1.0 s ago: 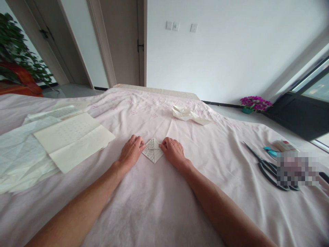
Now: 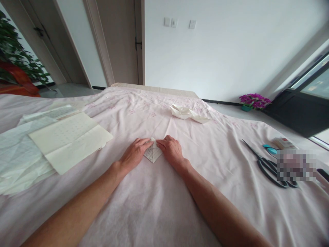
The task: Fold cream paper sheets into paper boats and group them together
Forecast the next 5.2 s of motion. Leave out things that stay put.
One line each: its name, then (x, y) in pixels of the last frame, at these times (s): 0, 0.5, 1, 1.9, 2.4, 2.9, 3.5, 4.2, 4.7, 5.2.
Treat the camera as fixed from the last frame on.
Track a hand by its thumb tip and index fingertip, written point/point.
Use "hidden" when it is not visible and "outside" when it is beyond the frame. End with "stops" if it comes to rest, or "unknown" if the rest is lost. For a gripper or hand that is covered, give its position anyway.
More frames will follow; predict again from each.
folded cream paper with writing: (153, 151) (156, 152) (158, 151) (152, 152) (154, 139) (159, 139) (158, 142) stops
left hand: (146, 147)/(155, 142) (153, 154)/(158, 144) (154, 158)/(158, 145) (154, 148)/(159, 141) (152, 136)/(147, 135) (154, 139)/(157, 137) (151, 149)/(154, 148) (149, 143)/(148, 145) stops
right hand: (158, 144)/(157, 143) (159, 143)/(159, 138) (162, 145)/(163, 137) (171, 143)/(168, 135) (163, 145)/(165, 132) (168, 141)/(165, 140) (164, 149)/(163, 148) (165, 141)/(167, 144) stops

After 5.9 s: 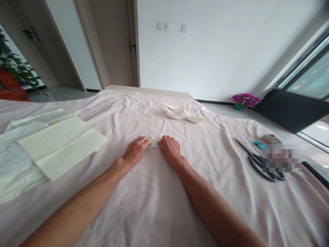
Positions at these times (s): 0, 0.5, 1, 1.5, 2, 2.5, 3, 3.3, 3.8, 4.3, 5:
folded cream paper with writing: (154, 143) (153, 142) (154, 143) (158, 143) (158, 143) (157, 143) (155, 143) (155, 142) (158, 140) (159, 140) (161, 138)
left hand: (146, 145)/(151, 146) (148, 153)/(154, 149) (145, 153)/(151, 149) (158, 152)/(157, 142) (160, 150)/(158, 139) (153, 152)/(154, 140) (149, 145)/(153, 137) (147, 142)/(148, 135) (151, 142)/(151, 132) (157, 146)/(156, 135) (156, 147)/(159, 135)
right hand: (160, 142)/(162, 143) (157, 144)/(159, 140) (166, 144)/(164, 138) (167, 144)/(164, 138) (161, 141)/(163, 134) (168, 142)/(166, 136) (164, 146)/(160, 137) (164, 151)/(159, 137) (165, 143)/(164, 132) (165, 142)/(165, 134) (164, 145)/(163, 130)

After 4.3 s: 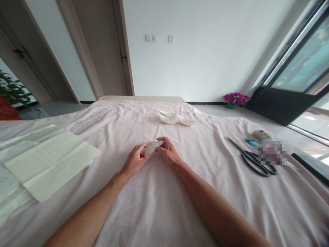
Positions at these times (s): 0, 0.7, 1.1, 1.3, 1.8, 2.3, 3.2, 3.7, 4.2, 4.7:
folded cream paper with writing: (152, 147) (153, 145) (154, 145) (153, 145) (150, 149) (151, 149) (151, 157) stops
left hand: (150, 154)/(149, 143) (149, 154)/(152, 142) (148, 155)/(153, 140) (149, 156)/(151, 139) (146, 150)/(148, 140) (145, 152)/(149, 141) (145, 155)/(151, 151) (143, 159)/(151, 153) (142, 162)/(151, 155) (151, 162)/(152, 156)
right hand: (157, 149)/(158, 140) (157, 152)/(155, 137) (156, 153)/(153, 139) (154, 153)/(151, 142) (153, 151)/(149, 141) (154, 150)/(153, 139) (157, 155)/(152, 151) (151, 162)/(149, 158) (154, 159)/(150, 157) (153, 160)/(152, 160)

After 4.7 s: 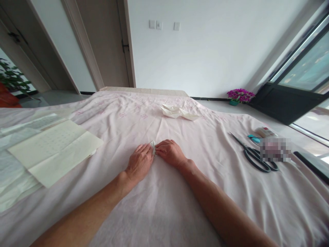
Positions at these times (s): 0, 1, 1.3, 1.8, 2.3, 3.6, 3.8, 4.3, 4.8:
left hand: (153, 154)/(155, 149) (153, 156)/(157, 146) (153, 160)/(158, 150) (148, 160)/(159, 156) (148, 154)/(153, 149) (145, 146)/(143, 147) (145, 147)/(143, 146) (148, 148)/(144, 149) (152, 150)/(150, 142)
right hand: (156, 152)/(155, 152) (158, 145)/(154, 138) (160, 146)/(158, 137) (162, 147)/(157, 142) (164, 152)/(155, 146) (158, 145)/(161, 147) stops

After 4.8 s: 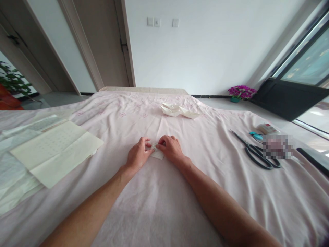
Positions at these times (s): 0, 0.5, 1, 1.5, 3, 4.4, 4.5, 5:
folded cream paper with writing: (156, 152) (157, 152) (150, 137) (152, 144) (151, 146) (150, 150) stops
left hand: (152, 149)/(150, 141) (155, 153)/(152, 146) (151, 141)/(148, 139) (145, 146)/(149, 144) (147, 147)/(144, 144) (144, 144)/(145, 143) (144, 145)/(146, 143) (143, 148)/(146, 144)
right hand: (157, 146)/(160, 144) (159, 142)/(159, 142) (157, 142)/(158, 136) (159, 145)/(156, 145) (157, 145)/(161, 145) (161, 142)/(159, 142) (158, 144)/(157, 143) (154, 148)/(156, 149)

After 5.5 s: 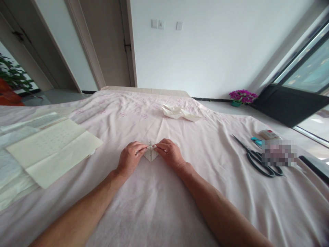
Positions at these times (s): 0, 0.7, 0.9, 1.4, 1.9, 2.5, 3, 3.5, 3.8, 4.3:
folded cream paper with writing: (151, 152) (151, 145) (149, 141) (147, 138) (149, 140) (146, 142) (147, 144) (148, 145) (150, 145) (151, 147)
left hand: (147, 148)/(148, 148) (138, 141)/(139, 142) (132, 138)/(134, 138) (129, 135)/(131, 135) (133, 136)/(134, 138) (136, 138)/(138, 139) (136, 138)/(139, 139) (147, 145)/(146, 137) (144, 146)/(146, 148) (142, 149)/(145, 151)
right hand: (155, 148)/(153, 147) (161, 141)/(157, 142) (164, 138)/(159, 141) (167, 136)/(163, 143) (166, 136)/(166, 135) (153, 146)/(154, 144) (154, 147)/(156, 138) (156, 146)/(159, 147) (158, 146)/(158, 147) (160, 147)/(158, 148)

